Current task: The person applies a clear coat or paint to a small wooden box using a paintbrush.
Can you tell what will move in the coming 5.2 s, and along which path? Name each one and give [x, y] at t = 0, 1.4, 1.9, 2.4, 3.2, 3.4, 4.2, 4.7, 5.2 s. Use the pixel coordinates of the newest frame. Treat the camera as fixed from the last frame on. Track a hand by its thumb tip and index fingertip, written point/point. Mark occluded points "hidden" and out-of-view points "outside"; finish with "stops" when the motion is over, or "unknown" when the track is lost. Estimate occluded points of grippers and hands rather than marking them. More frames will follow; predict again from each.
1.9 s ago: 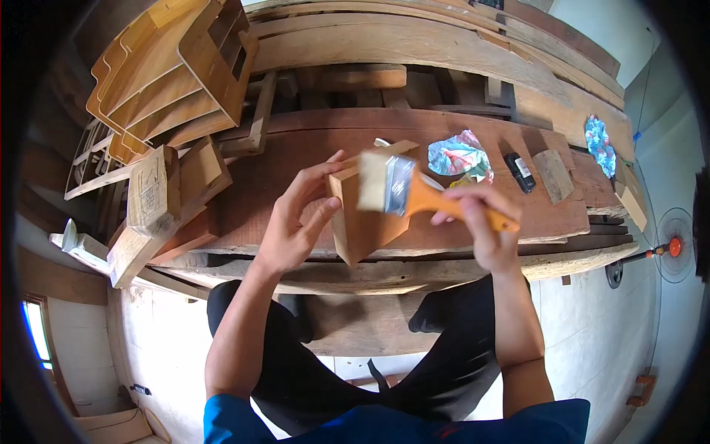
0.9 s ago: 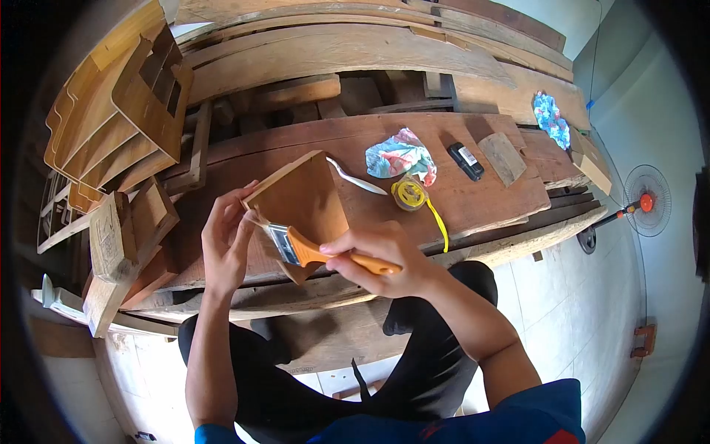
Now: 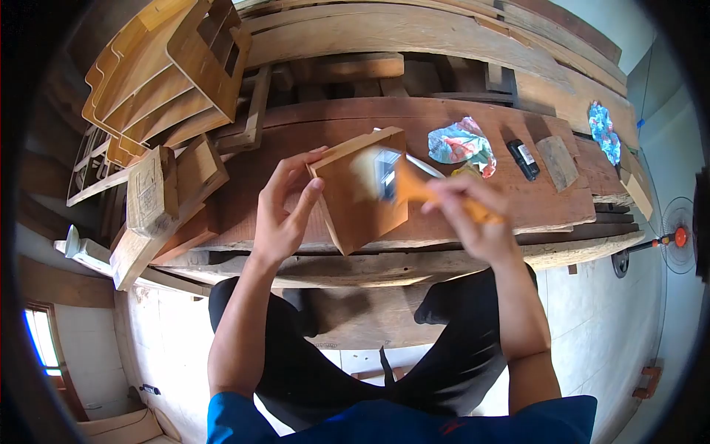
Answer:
orange-handled paintbrush: [413, 184] [391, 212] [379, 238] [438, 181] [413, 201] [383, 234] [374, 255] [371, 268] [445, 184]
right hand: [432, 208]/[427, 197] [422, 218]/[418, 209] [408, 235]/[405, 226] [444, 194]/[441, 192] [424, 218]/[426, 214] [406, 236]/[408, 233] [389, 261]/[393, 258] [388, 266]/[395, 265] [437, 193]/[444, 195]

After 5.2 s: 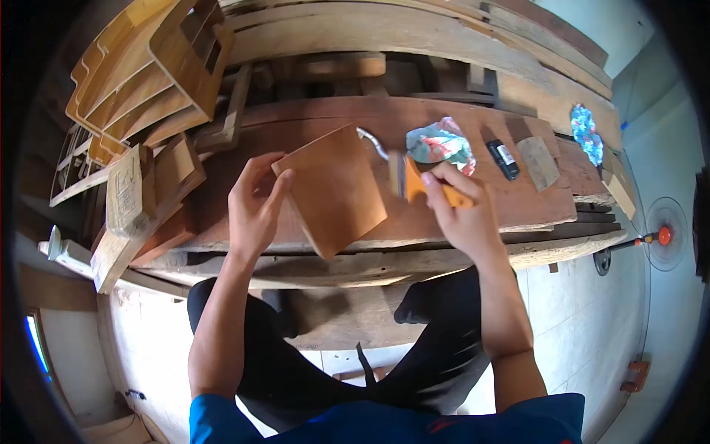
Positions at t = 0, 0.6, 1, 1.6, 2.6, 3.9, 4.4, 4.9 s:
small wooden box: [333, 191] [346, 187] [320, 189] [322, 193] [312, 172] [305, 173] [334, 196] [323, 196]
orange-handled paintbrush: [422, 183] [374, 225] [426, 166] [402, 186] [401, 179] [400, 198] [399, 185] [391, 195]
left hand: [290, 173]/[283, 157] [311, 191]/[291, 161] [329, 213]/[295, 177] [329, 214]/[303, 173] [311, 195]/[306, 159] [310, 195]/[308, 158] [303, 188]/[306, 155] [299, 184]/[306, 151]
right hand: [413, 193]/[420, 195] [417, 219]/[405, 212] [456, 174]/[450, 173] [428, 209]/[425, 195] [431, 203]/[426, 183] [434, 218]/[427, 196] [427, 225]/[422, 204] [419, 229]/[412, 217]

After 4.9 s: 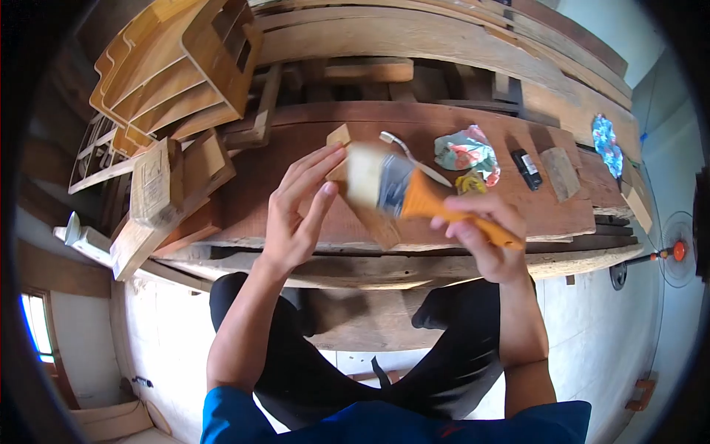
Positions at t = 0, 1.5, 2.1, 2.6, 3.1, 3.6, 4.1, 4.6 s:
small wooden box: [357, 198] [348, 191] [344, 180] [331, 177] [338, 179] [340, 186] [347, 180] [335, 167]
orange-handled paintbrush: [424, 200] [436, 181] [413, 198] [390, 229] [394, 230] [408, 212] [439, 190] [450, 174]
left hand: [334, 185]/[342, 153] [319, 175]/[329, 143] [305, 168]/[330, 145] [276, 159]/[296, 143] [319, 174]/[293, 140] [316, 175]/[299, 145] [303, 173]/[307, 154] [284, 172]/[285, 142]
right hand: [449, 234]/[443, 222] [459, 209]/[448, 199] [435, 222]/[427, 205] [418, 232]/[414, 224] [418, 226]/[418, 221] [420, 219]/[420, 215] [459, 189]/[453, 190] [455, 187]/[451, 185]

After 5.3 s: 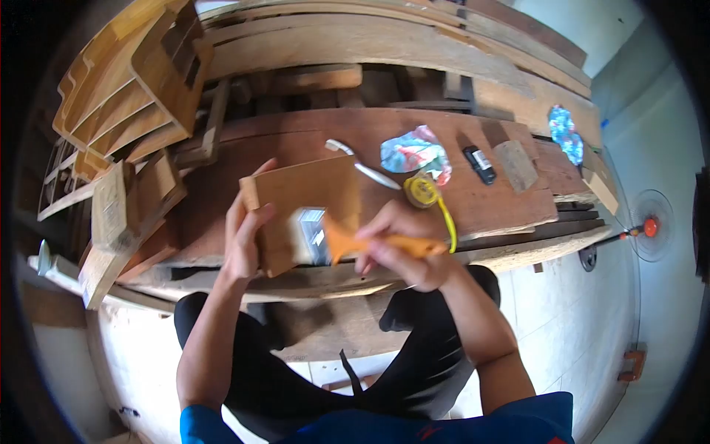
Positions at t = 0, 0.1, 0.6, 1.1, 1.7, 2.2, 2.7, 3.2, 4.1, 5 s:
small wooden box: [302, 206] [304, 224] [314, 215] [315, 217] [315, 222] [312, 233] [311, 226] [313, 229] [313, 225] [307, 224]
orange-handled paintbrush: [346, 242] [365, 189] [338, 249] [344, 246] [341, 261] [372, 214] [359, 238] [380, 193] [365, 243] [362, 233]
left hand: [269, 209]/[272, 165] [274, 213]/[280, 170] [257, 189]/[289, 176] [263, 191]/[290, 175] [277, 208]/[287, 176] [284, 209]/[286, 179] [282, 205]/[285, 180] [282, 201]/[285, 179] [282, 201]/[284, 180] [279, 195]/[282, 181]
right hand: [379, 235]/[369, 229] [388, 214]/[379, 209] [374, 236]/[364, 228] [376, 236]/[367, 227] [372, 257]/[364, 244] [389, 236]/[382, 225] [382, 239]/[380, 236] [395, 217]/[390, 211] [385, 238]/[378, 232] [385, 228]/[383, 224]

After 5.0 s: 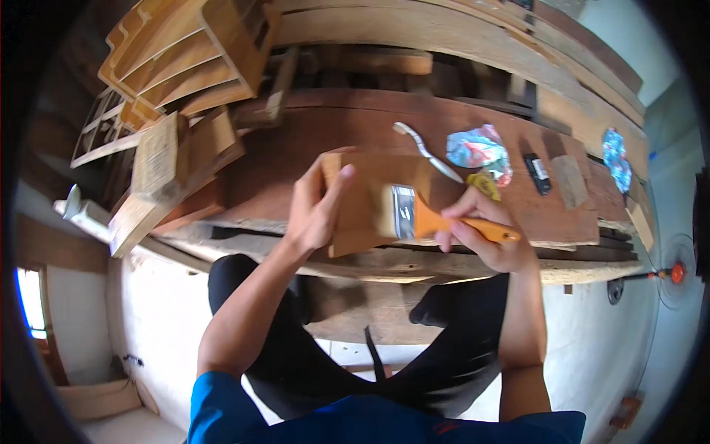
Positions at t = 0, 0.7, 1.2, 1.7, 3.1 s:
orange-handled paintbrush: [433, 220] [442, 225] [466, 203] [442, 221] [481, 183]
left hand: [352, 168]/[353, 154] [357, 177]/[354, 158] [355, 178]/[355, 158] [355, 176]/[355, 159] [356, 183]/[356, 160]
right hand: [457, 219]/[455, 215] [468, 216]/[468, 219] [474, 206]/[474, 213] [464, 211]/[465, 218] [477, 190]/[479, 199]

